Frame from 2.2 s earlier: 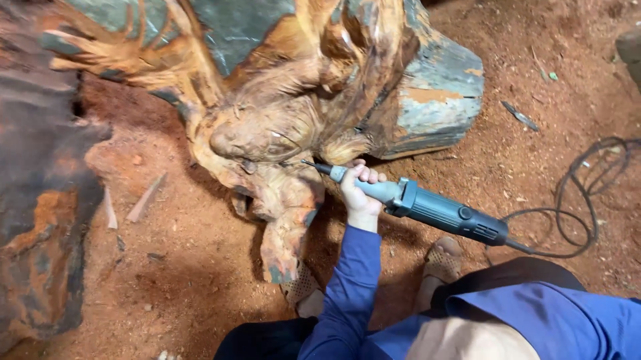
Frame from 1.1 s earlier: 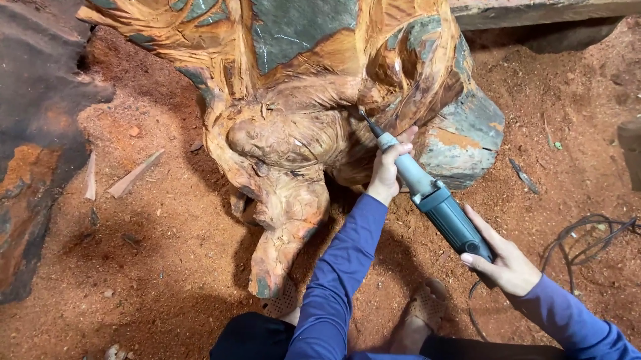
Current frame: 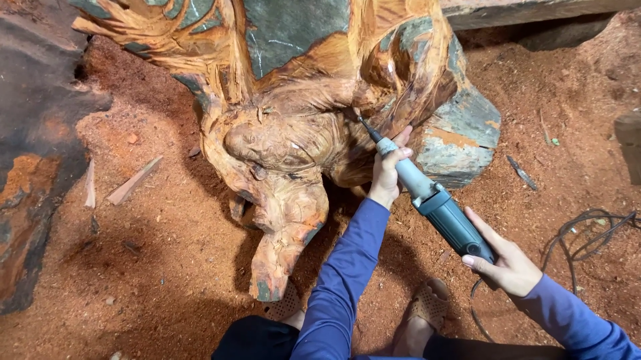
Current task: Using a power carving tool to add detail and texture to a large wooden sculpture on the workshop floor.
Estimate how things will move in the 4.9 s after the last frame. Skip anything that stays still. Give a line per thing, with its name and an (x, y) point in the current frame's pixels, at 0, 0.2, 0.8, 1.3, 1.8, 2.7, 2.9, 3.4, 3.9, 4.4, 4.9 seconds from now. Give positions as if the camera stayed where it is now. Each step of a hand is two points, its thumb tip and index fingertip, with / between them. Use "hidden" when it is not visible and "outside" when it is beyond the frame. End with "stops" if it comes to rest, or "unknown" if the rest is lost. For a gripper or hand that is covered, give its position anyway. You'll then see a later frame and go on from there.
teal and grey corded die grinder: (437, 205) (437, 205) (435, 205) (431, 204) (427, 209) (395, 212) (402, 215) (407, 214) (402, 206) stops
left hand: (409, 155)/(410, 130) (408, 154)/(407, 145) (406, 154)/(407, 147) (402, 154)/(407, 129) (400, 157)/(405, 145) (385, 154)/(395, 138) (395, 154)/(403, 129) (409, 148)/(410, 130) (399, 138)/(399, 141) (404, 132)/(401, 136) (402, 132)/(404, 127)
right hand: (467, 263)/(466, 209) (468, 263)/(466, 209) (466, 262)/(465, 208) (462, 262)/(461, 208) (455, 270)/(459, 212) (406, 284)/(422, 227) (409, 287)/(428, 233) (410, 289)/(433, 234) (407, 285)/(428, 224) (408, 278)/(430, 219) (408, 279)/(429, 219)

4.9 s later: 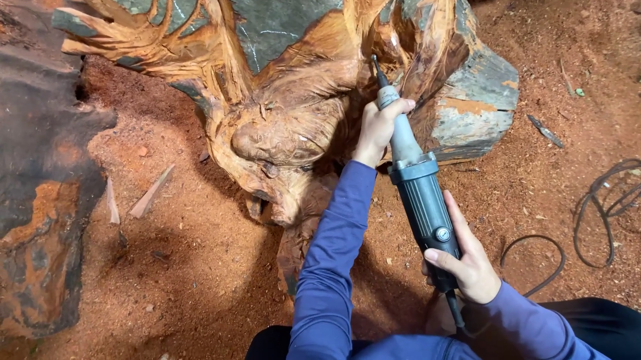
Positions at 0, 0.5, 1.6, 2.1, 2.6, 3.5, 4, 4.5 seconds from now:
teal and grey corded die grinder: (417, 181) (417, 181) (420, 171) (422, 174) (422, 171) (419, 170) (424, 171) (420, 163)
left hand: (407, 104)/(409, 98) (407, 106)/(413, 109) (408, 99)/(407, 81) (411, 101)/(407, 78) (410, 99)/(407, 80) (408, 98)/(409, 80) (416, 98)/(421, 85) (405, 90)/(418, 85)
right hand: (430, 258)/(446, 193) (429, 259)/(446, 193) (436, 250)/(450, 184) (438, 253)/(452, 185) (439, 251)/(452, 183) (438, 248)/(451, 180) (441, 254)/(455, 185) (440, 244)/(451, 175)

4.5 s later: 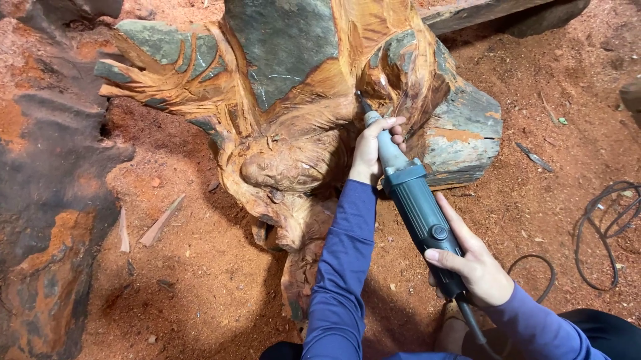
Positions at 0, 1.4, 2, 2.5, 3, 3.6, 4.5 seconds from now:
teal and grey corded die grinder: (409, 185) (418, 193) (421, 192) (425, 192) (426, 193) (422, 196) (411, 180)
left hand: (390, 121)/(403, 116) (399, 131)/(404, 118) (403, 130)/(405, 120) (403, 130)/(403, 122) (401, 131)/(398, 123) (400, 134)/(397, 122) (384, 122)/(389, 118)
right hand: (431, 258)/(437, 195) (441, 271)/(447, 204) (446, 269)/(451, 205) (455, 266)/(456, 201) (460, 264)/(458, 198) (453, 270)/(454, 202) (442, 250)/(441, 185)

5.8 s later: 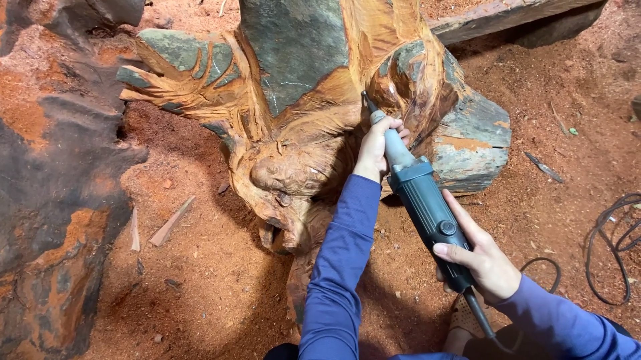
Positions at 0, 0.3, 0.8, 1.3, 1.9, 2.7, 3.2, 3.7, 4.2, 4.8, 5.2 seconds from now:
teal and grey corded die grinder: (416, 183) (419, 184) (420, 189) (421, 196) (420, 200) (418, 204) (417, 207) (413, 210) (416, 214) stops
left hand: (396, 122)/(398, 124) (398, 127)/(401, 128) (398, 132)/(403, 131) (405, 134)/(408, 133) (404, 139)/(408, 137) (405, 144)/(406, 134) (400, 148)/(399, 134) (394, 151)/(403, 142) (403, 154)/(404, 140) (401, 157)/(402, 143) (401, 159)/(402, 141)
right hand: (440, 252)/(445, 188) (447, 255)/(449, 193) (446, 258)/(450, 196) (441, 268)/(450, 206) (440, 277)/(449, 212) (437, 282)/(447, 216) (437, 283)/(445, 217) (433, 286)/(441, 221) (432, 290)/(444, 229) stops

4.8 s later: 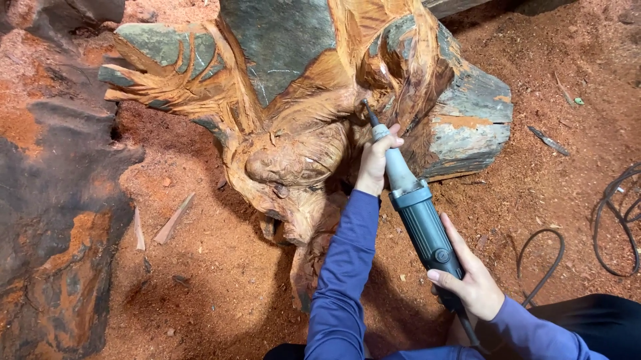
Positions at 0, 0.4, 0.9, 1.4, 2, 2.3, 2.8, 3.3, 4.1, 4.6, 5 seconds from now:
teal and grey corded die grinder: (414, 203) (414, 205) (412, 204) (413, 207) (410, 207) (410, 205) (421, 209) (417, 209) (427, 199) (431, 192) (433, 192)
left hand: (399, 142)/(399, 127) (400, 144)/(399, 124) (399, 146)/(399, 122) (395, 148)/(401, 141) (391, 150)/(392, 149) (388, 145)/(392, 139) (404, 149)/(406, 145) (398, 150)/(399, 154) (413, 132)/(407, 119) (415, 129)/(414, 115) (417, 128)/(414, 109)
right hand: (433, 279)/(442, 216) (433, 280)/(443, 216) (432, 279)/(442, 216) (435, 280)/(442, 218) (434, 279)/(439, 217) (433, 277)/(439, 215) (442, 281)/(450, 221) (442, 280)/(447, 220) (447, 277)/(457, 212) (452, 271)/(461, 206) (455, 272)/(464, 207)

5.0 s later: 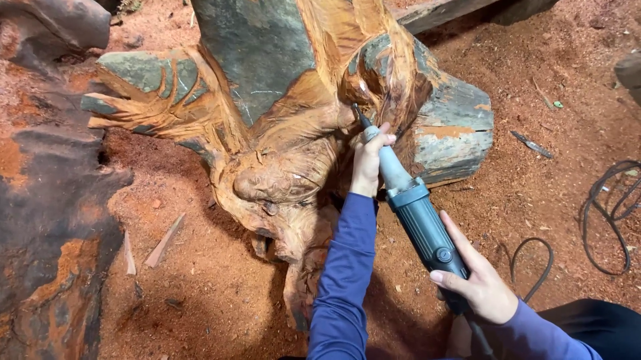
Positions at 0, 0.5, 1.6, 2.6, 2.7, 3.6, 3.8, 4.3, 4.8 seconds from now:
teal and grey corded die grinder: (412, 202) (410, 196) (414, 190) (417, 187) (416, 187) (417, 187) (415, 187) (414, 185) (404, 182)
left hand: (391, 141)/(389, 123) (386, 132)/(395, 123) (380, 121)/(390, 112) (382, 126)/(390, 109) (381, 126)/(390, 109) (381, 127)/(387, 105) (381, 127)/(389, 109) (379, 125)/(389, 105) (370, 112)/(392, 111)
right hand: (436, 280)/(441, 214) (439, 272)/(441, 205) (458, 280)/(453, 200) (460, 273)/(452, 205) (459, 274)/(453, 206) (461, 271)/(452, 208) (459, 273)/(452, 206) (458, 272)/(449, 206) (443, 268)/(436, 205)

